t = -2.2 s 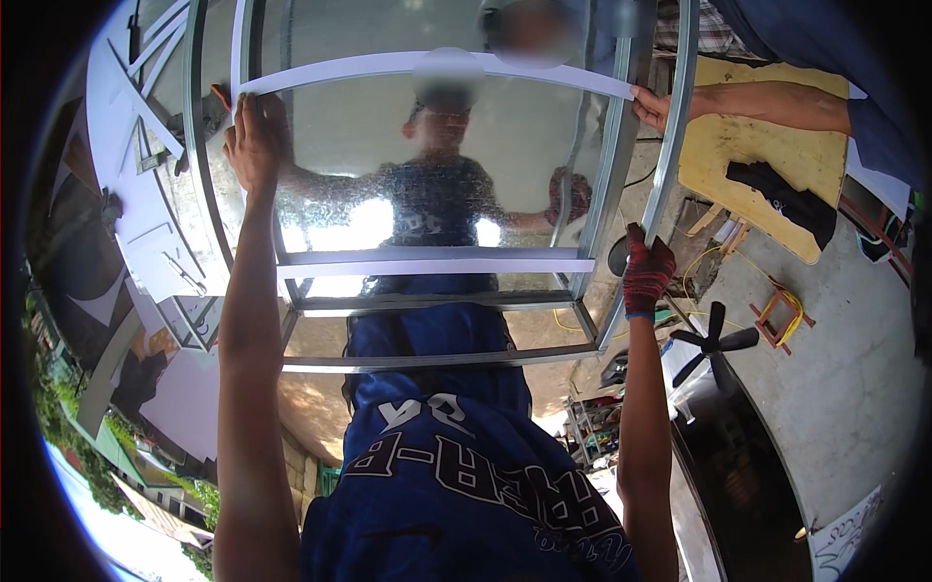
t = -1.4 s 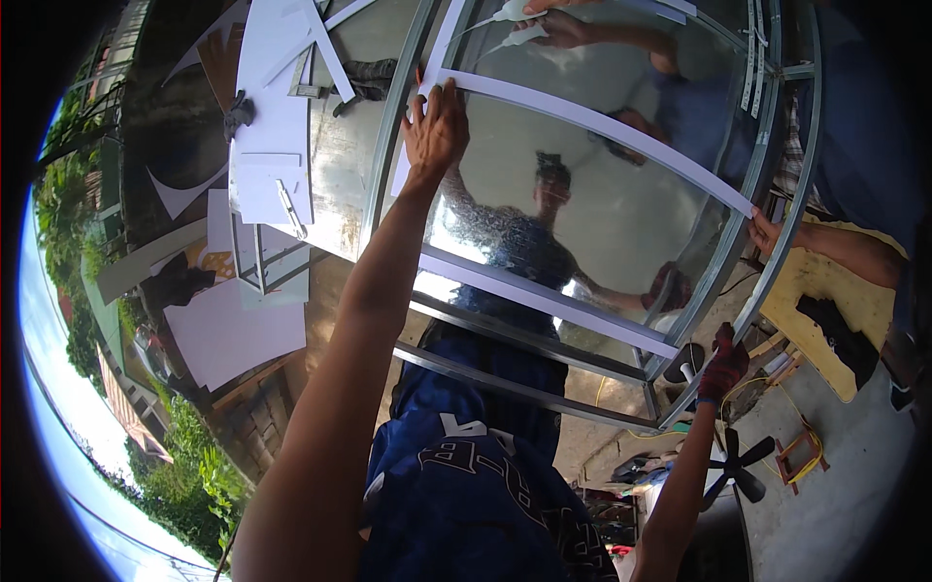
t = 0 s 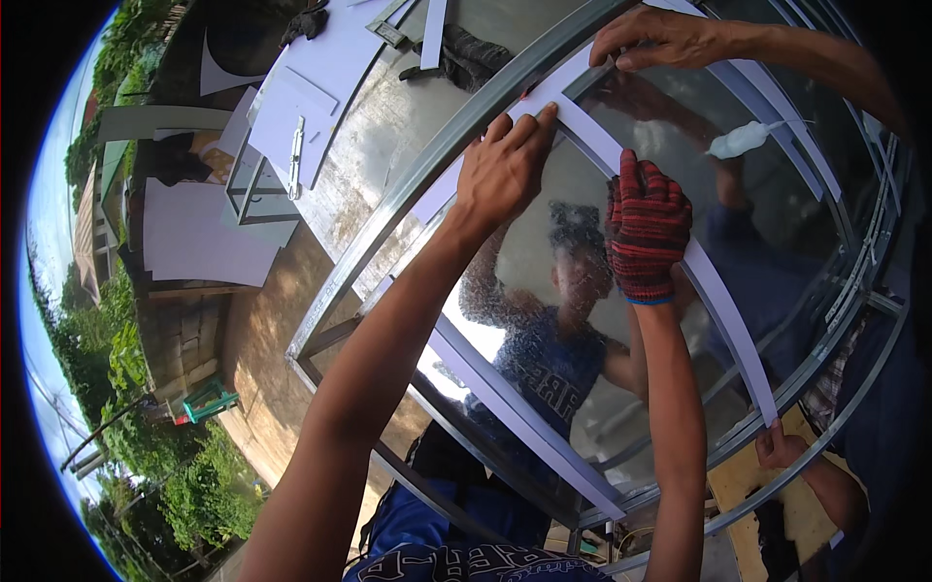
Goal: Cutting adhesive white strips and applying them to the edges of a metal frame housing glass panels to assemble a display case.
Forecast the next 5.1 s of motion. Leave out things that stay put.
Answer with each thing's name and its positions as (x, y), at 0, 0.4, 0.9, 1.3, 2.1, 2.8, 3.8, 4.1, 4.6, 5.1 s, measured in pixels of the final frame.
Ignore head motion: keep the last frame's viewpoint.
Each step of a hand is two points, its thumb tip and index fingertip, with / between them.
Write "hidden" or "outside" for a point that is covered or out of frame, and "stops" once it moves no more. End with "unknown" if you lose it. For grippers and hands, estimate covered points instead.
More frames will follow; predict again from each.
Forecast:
long white adhesive strip: (670, 230) (671, 229) (677, 229) (680, 235) (680, 235) (681, 233) (675, 229) (688, 239) stops
left hand: (539, 149)/(552, 110) (571, 199)/(562, 148) (577, 201)/(568, 159) stops
right hand: (623, 185)/(632, 154) (627, 190)/(628, 158) (632, 189)/(634, 157) (626, 185)/(630, 156) (628, 188)/(633, 153) (625, 184)/(631, 152) (616, 208)/(605, 182) (578, 155)/(575, 149) (556, 156)/(558, 158) (555, 163)/(543, 162)

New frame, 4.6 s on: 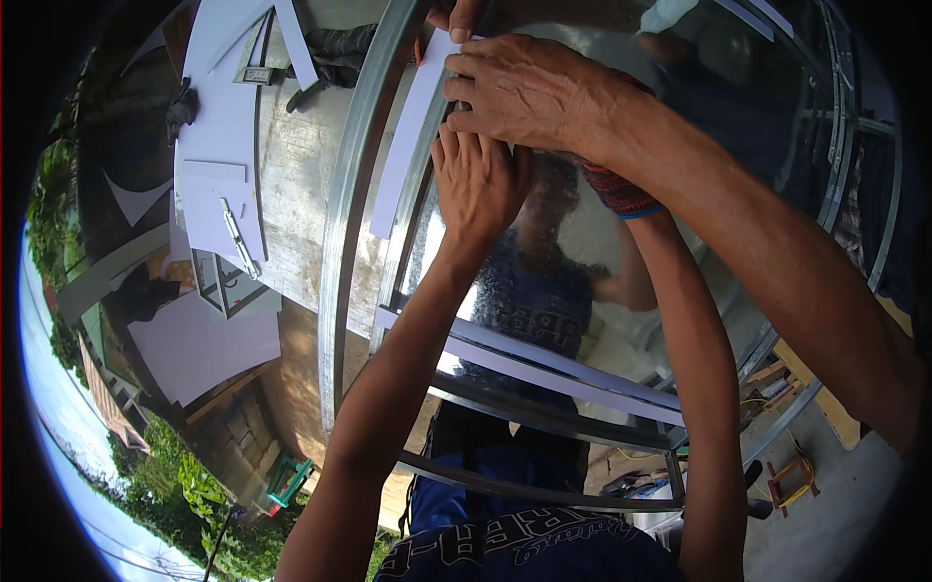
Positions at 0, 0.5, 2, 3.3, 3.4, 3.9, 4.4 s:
right hand: (482, 107)/(484, 108) (485, 114)/(472, 119) (493, 111)/(469, 122) (503, 119)/(481, 111) (505, 121)/(484, 110) (536, 130)/(521, 110) (568, 107)/(562, 80)

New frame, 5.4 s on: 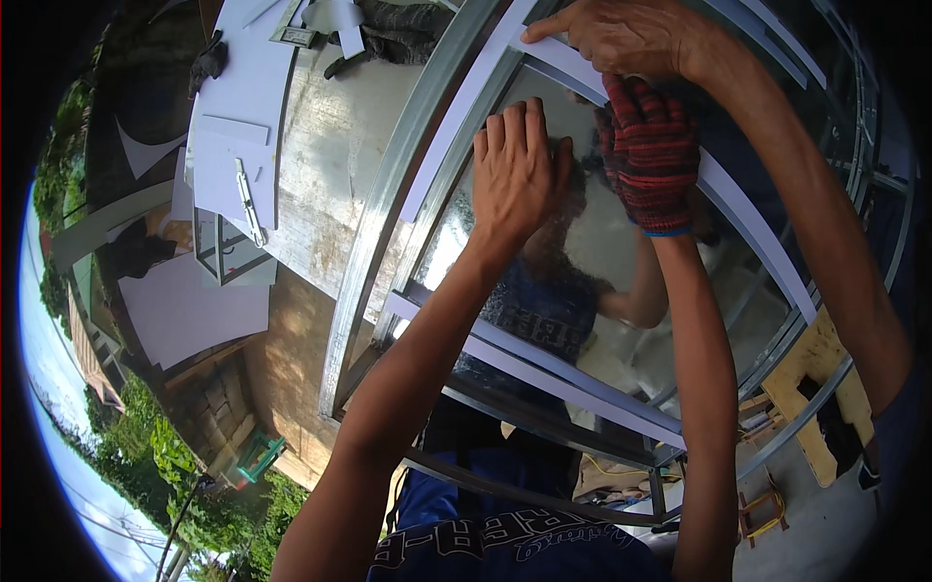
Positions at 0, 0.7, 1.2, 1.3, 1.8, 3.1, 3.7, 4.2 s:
long white adhesive strip: (693, 157) (693, 157) (696, 158) (692, 158) (694, 156) (688, 167) (713, 183) (727, 193)
left hand: (564, 145)/(538, 103) (565, 144)/(539, 104) (565, 144)/(539, 102) (564, 144)/(538, 102) (566, 143)/(538, 101) (553, 161)/(523, 119) (334, 199)/(356, 171) (518, 23)/(531, 28)
right hand: (612, 113)/(610, 76) (616, 109)/(613, 79) (613, 111)/(611, 77) (609, 115)/(609, 73) (613, 117)/(611, 72) (592, 110)/(600, 108) (603, 119)/(597, 104) (613, 115)/(609, 98)

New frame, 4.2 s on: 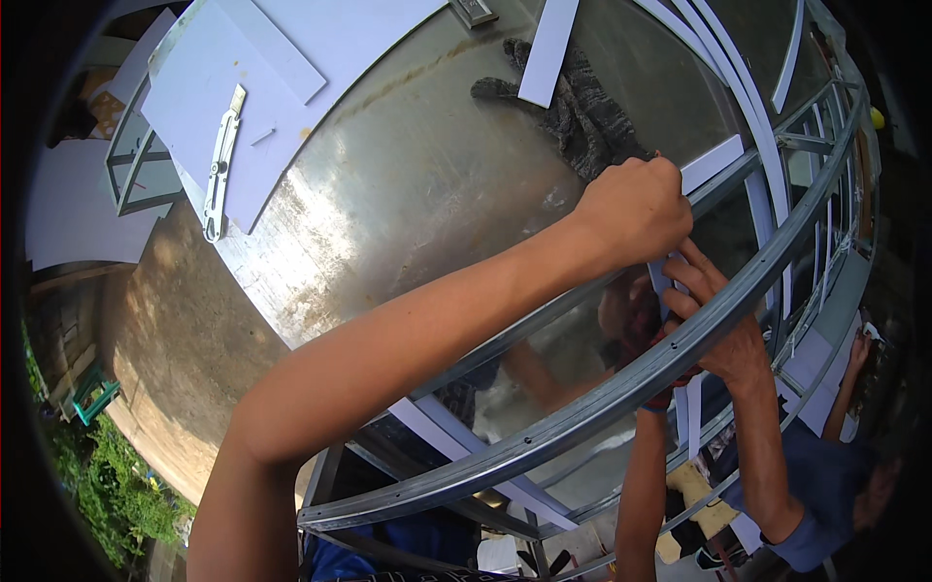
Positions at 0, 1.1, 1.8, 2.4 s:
long white adhesive strip: (690, 378) (692, 320) (669, 343) (694, 395)
left hand: (673, 206)/(664, 200) (435, 280)/(438, 257) (403, 258)/(413, 237) (338, 248)/(335, 205)
right hand: (668, 311)/(674, 298) (699, 322)/(700, 299) (645, 298)/(678, 286) (430, 568)/(431, 550)

